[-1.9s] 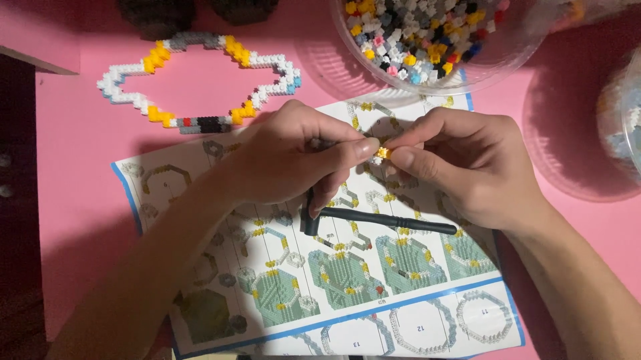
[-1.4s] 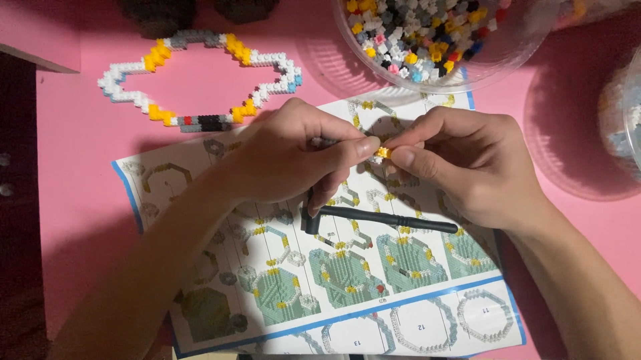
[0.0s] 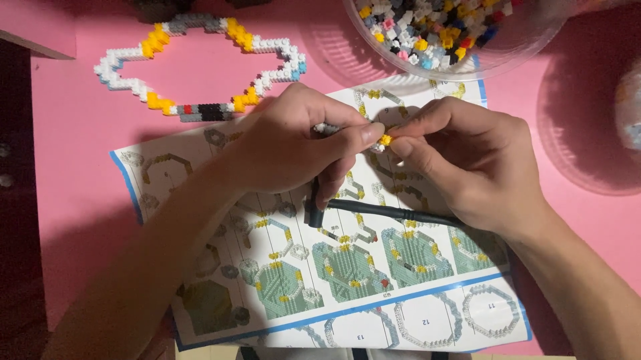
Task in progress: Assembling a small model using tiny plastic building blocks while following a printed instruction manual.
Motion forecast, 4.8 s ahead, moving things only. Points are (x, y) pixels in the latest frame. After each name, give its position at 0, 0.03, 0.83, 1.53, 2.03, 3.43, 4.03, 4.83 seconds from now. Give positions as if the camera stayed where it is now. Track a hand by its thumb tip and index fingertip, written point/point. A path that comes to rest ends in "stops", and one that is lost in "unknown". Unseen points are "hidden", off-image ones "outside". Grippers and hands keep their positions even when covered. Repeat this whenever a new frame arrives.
gray block strip with white ends: (333, 130) (332, 130) (337, 133) (334, 134) (334, 135) (333, 120) (346, 112) (371, 166)
small yellow block: (385, 140) (384, 140) (390, 140) (392, 142) (389, 142) (395, 130) (422, 132) (398, 161)
left hand: (380, 134)/(343, 184) (379, 134)/(343, 184) (383, 139)/(380, 167) (382, 136)/(350, 184) (382, 139)/(350, 184) (369, 123)/(365, 146) (358, 127)/(371, 117) (397, 188)/(389, 181)
right hand: (399, 145)/(402, 142) (398, 145)/(402, 141) (401, 144)/(404, 140) (402, 143)/(397, 142) (400, 146)/(395, 144) (408, 146)/(405, 133) (423, 138)/(410, 132) (416, 170)/(403, 149)

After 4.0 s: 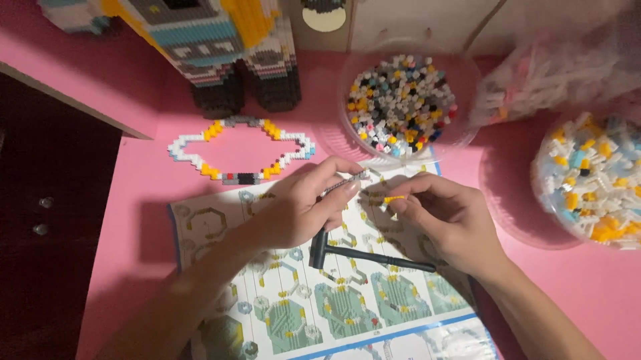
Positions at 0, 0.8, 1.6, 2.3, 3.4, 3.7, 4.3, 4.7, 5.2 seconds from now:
gray block strip with white ends: (343, 184) (360, 220) (370, 222) (399, 201) (394, 209) (448, 171) (439, 186) (405, 202) (402, 210)
small yellow block: (395, 199) (378, 217) (375, 220) (372, 222) (362, 200) (355, 192) (359, 191) (371, 211) (374, 226)
left hand: (351, 194)/(359, 188) (378, 236)/(373, 232) (376, 241)/(379, 222) (365, 236)/(365, 228) (361, 213)/(369, 197) (361, 202)/(362, 194) (361, 205)/(367, 186) (371, 224)/(375, 206) (369, 238)/(372, 223)
right hand: (396, 203)/(387, 199) (391, 224)/(382, 209) (389, 241)/(388, 223) (417, 213)/(417, 208) (411, 221)/(393, 207) (446, 195)/(438, 175) (422, 212)/(421, 197) (397, 217)/(391, 206) (392, 224)/(385, 219)

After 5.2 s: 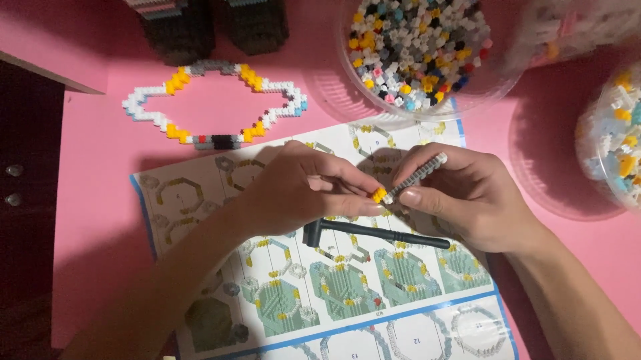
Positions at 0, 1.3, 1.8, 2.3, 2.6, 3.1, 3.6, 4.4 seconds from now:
gray block strip with white ends: (417, 177) (413, 176) (413, 168) (414, 173) (414, 172) (409, 165) (424, 160) (415, 177)
left hand: (373, 211)/(377, 192) (369, 209)/(375, 196) (374, 204)/(378, 192) (369, 205)/(374, 196) (366, 199)/(376, 194) (372, 203)/(378, 200) (366, 203)/(370, 195) (384, 214)/(385, 215)
right hand: (403, 194)/(395, 187) (393, 198)/(390, 194) (393, 193)/(392, 183) (396, 197)/(386, 181) (396, 197)/(386, 181) (388, 191)/(395, 195) (403, 179)/(394, 179) (396, 192)/(405, 200)

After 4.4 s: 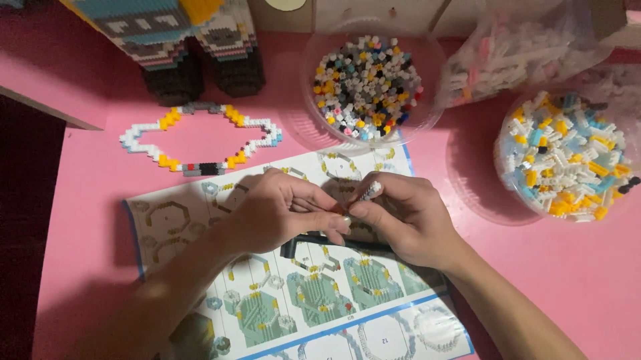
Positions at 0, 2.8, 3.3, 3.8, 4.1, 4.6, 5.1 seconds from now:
gray block strip with white ends: (369, 193) (333, 174) (340, 195) (336, 198) (331, 196) (327, 189) (327, 183)
small yellow block: hidden (291, 184) (301, 187) (301, 182) (298, 177) (299, 171) (297, 164)
left hand: (347, 224)/(348, 226) (326, 176)/(339, 183) (329, 194)/(328, 196) (328, 187)/(332, 188) (320, 180)/(332, 193) (321, 183)/(332, 177) (318, 171)/(331, 171)
right hand: (354, 205)/(363, 212) (536, 158)/(536, 150) unknown

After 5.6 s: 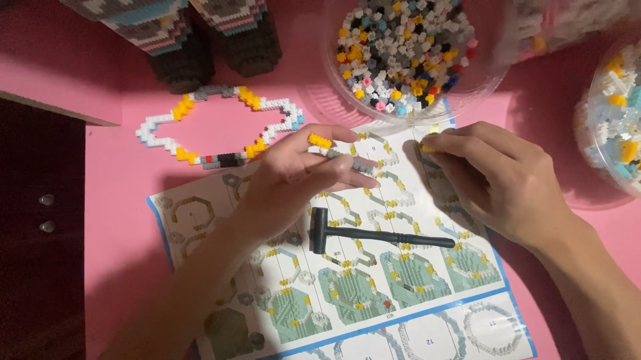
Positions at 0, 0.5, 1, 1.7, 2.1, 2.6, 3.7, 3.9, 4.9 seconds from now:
gray block strip with white ends: (352, 162) (354, 161) (357, 159) (360, 194) (370, 233) (375, 187) (405, 260) (404, 240) (371, 171)
small yellow block: (319, 141) (323, 145) (319, 142) (345, 152) (385, 204) (388, 185) (417, 246) (417, 216) (404, 175)
small yellow block: (427, 149) (426, 150) (422, 153) (434, 162) stops
left hand: (345, 167)/(355, 148) (326, 148)/(362, 142) (337, 142)/(366, 142) (346, 176)/(370, 116) (383, 225)/(362, 222) (366, 189)/(377, 192) (401, 284)/(396, 273) (392, 265)/(406, 228) (351, 172)/(355, 151)
right hand: (438, 153)/(433, 145) (435, 156)/(429, 145) (432, 161)/(425, 149) (430, 170)/(430, 156) (394, 205)/(391, 204) (397, 187)/(393, 186) (428, 232)/(416, 241) (439, 212)/(412, 207) (413, 186)/(413, 170)

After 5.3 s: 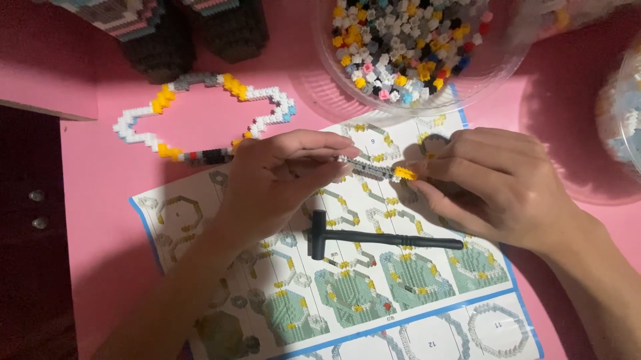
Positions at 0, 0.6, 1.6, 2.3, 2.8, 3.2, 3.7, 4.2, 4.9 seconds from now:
gray block strip with white ends: (369, 168) (367, 169) (347, 196) (344, 182) (329, 190) (339, 183) (351, 175) (361, 168) (360, 163)
small yellow block: (405, 173) (403, 175) (389, 196) (397, 177) (391, 182) (394, 208) (456, 152) (444, 169) (412, 177)
left hand: (344, 169)/(349, 144) (346, 168)/(349, 147) (368, 199)/(382, 196) (376, 187)/(384, 177) (379, 184)/(391, 176) (372, 180)/(385, 182) (359, 181)/(382, 167) (373, 178)/(378, 171) (376, 174)/(378, 167)
right hand: (411, 182)/(428, 172) (409, 184)/(413, 167) (397, 203)/(410, 199) (393, 188)/(396, 196) (394, 189)/(405, 203) (403, 218)/(399, 220) (457, 161)/(443, 148) (452, 178)/(453, 171) (422, 180)/(404, 168)

